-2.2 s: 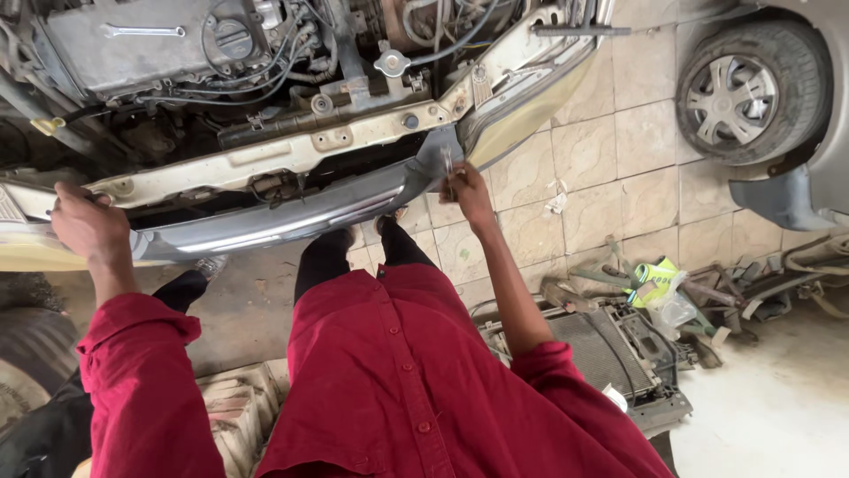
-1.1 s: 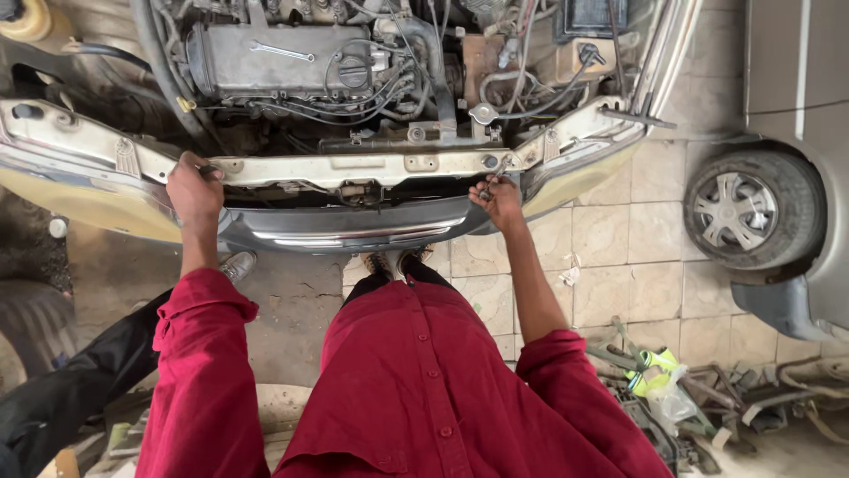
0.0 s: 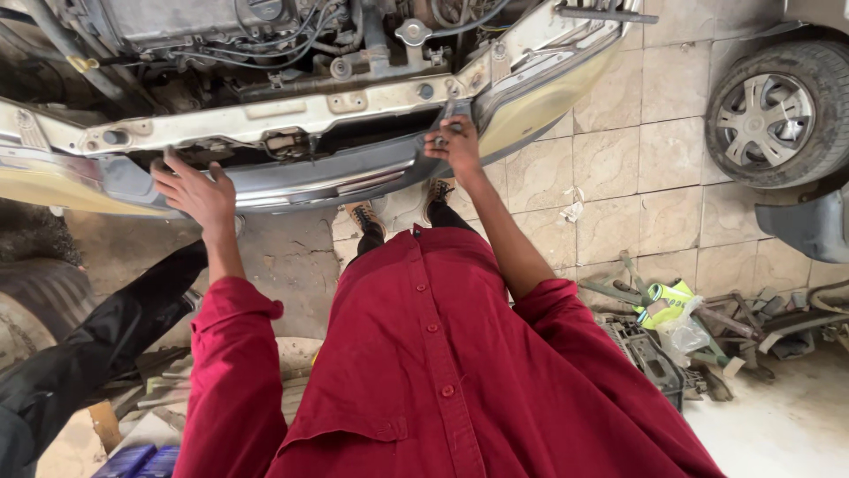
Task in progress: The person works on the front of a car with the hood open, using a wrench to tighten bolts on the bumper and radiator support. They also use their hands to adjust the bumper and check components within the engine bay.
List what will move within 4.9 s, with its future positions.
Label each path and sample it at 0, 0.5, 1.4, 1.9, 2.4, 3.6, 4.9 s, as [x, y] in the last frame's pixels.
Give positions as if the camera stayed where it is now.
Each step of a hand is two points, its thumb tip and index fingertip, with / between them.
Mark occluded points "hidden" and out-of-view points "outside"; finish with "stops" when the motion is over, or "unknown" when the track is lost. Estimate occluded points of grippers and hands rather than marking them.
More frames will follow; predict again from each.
small silver wrench: [446, 122] [436, 125] [442, 117] [449, 110] [450, 108] [515, 138] [487, 90]
left hand: [216, 161]/[162, 142] [254, 199]/[224, 183] [265, 183]/[248, 167] [261, 166]/[243, 151] [280, 172]/[259, 151] [275, 158]/[277, 144] [273, 158]/[275, 143]
right hand: [440, 115]/[443, 114] [429, 119]/[433, 124] [438, 114]/[440, 117] [445, 106]/[437, 119] [444, 104]/[442, 124] [513, 137]/[502, 150] [484, 98]/[481, 94]

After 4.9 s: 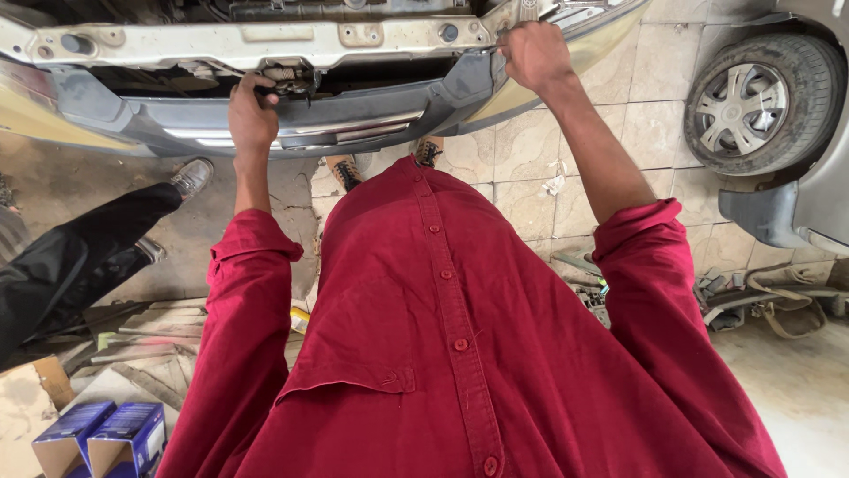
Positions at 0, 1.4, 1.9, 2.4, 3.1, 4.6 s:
small silver wrench: [505, 42] [504, 19] hidden hidden hidden hidden
left hand: [265, 93]/[269, 75] [245, 93]/[241, 73] [235, 104]/[234, 84] [237, 115]/[237, 92] [256, 97]/[241, 82] [239, 158]/[221, 120]
right hand: [501, 51]/[498, 47] [485, 11]/outside [468, 27]/[562, 3] [465, 46]/[561, 12] [473, 29]/outside [379, 190]/[375, 173]

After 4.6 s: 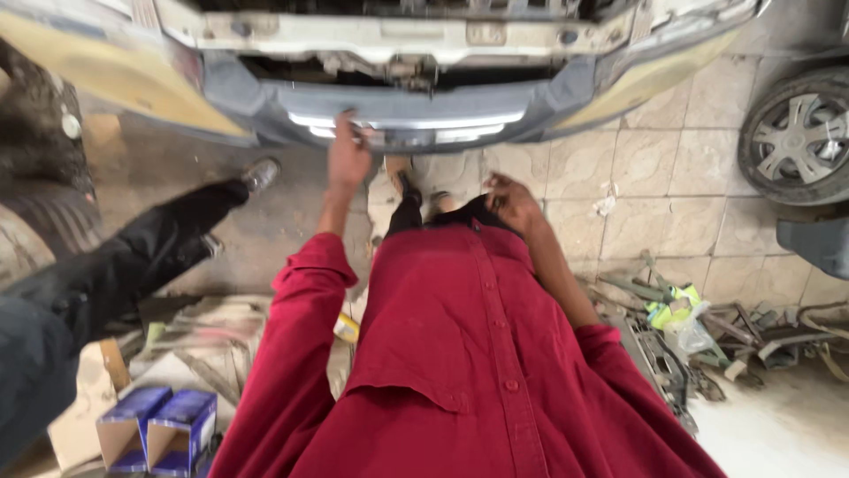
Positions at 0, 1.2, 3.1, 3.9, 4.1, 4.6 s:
small silver wrench: hidden [447, 92] hidden outside outside outside
left hand: [370, 140]/[359, 103] [240, 133]/[234, 120] [251, 15]/[242, 10] [249, 12]/[240, 6] [249, 10]/[240, 3] outside
right hand: [489, 180]/[482, 165] [434, 86]/[439, 97] unknown

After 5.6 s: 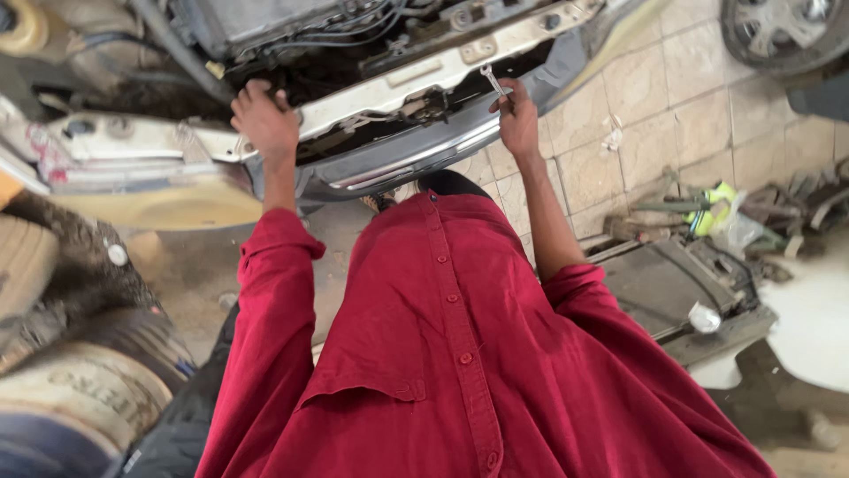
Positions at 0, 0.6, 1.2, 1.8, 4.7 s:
small silver wrench: [495, 84] [572, 108] outside [650, 33] outside
left hand: [278, 85]/[264, 75] [261, 86]/[242, 71] [351, 120]/[320, 109] [422, 62]/[398, 44] outside
right hand: [503, 95]/[495, 78] [573, 109]/[569, 98] outside [645, 43]/[644, 37] outside

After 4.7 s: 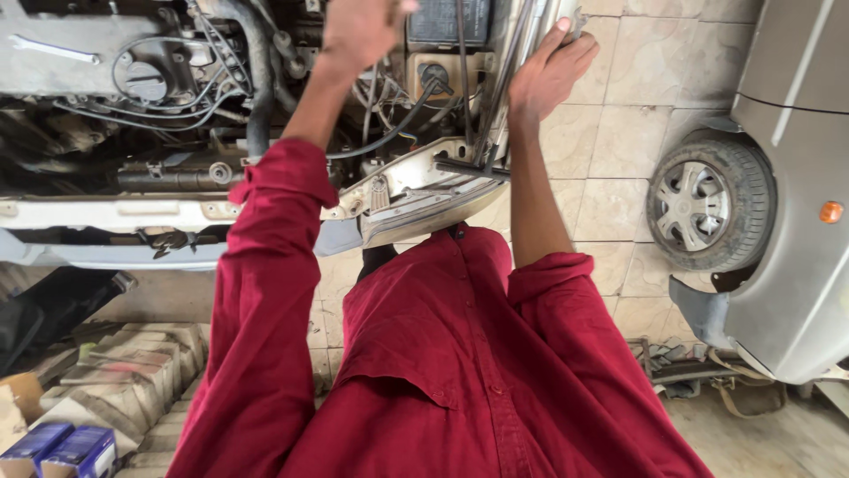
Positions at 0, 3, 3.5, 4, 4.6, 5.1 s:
small silver wrench: [573, 29] [580, 30] [582, 33] [575, 28] [614, 82] [501, 218]
right hand: [576, 1]/[580, 19] [571, 5]/[581, 29] [574, 13]/[578, 41] outside/[580, 24] [625, 60]/[636, 47] [481, 301]/[476, 308]

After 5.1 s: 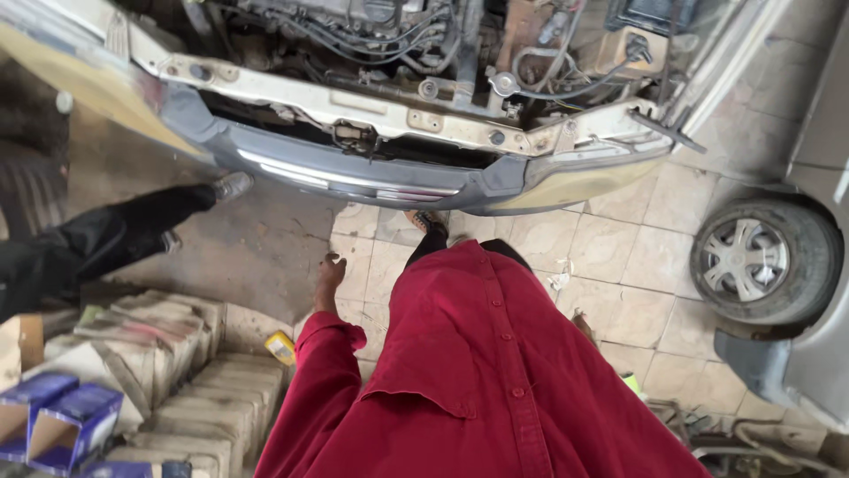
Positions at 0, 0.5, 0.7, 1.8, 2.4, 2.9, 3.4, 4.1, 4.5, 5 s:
small silver wrench: [653, 190] [545, 280] [502, 301] hidden [428, 315] [442, 292] [451, 217] [373, 159] [312, 127] hidden
left hand: [352, 248]/[339, 242] [324, 251]/[322, 239] [291, 292]/[288, 287] outside [218, 1]/outside [226, 35]/[205, 13] [248, 88]/[226, 84] [237, 70]/[212, 72] [250, 80]/[210, 70] [253, 74]/[216, 76]
right hand: [582, 295]/[568, 307] [546, 256]/[528, 260] [512, 283]/[493, 291] [435, 185]/[423, 195] [445, 304]/[424, 303] [458, 284]/[437, 282] [458, 206]/[438, 211] [369, 166]/[376, 168] [320, 137]/[321, 134] [310, 127]/[308, 120]

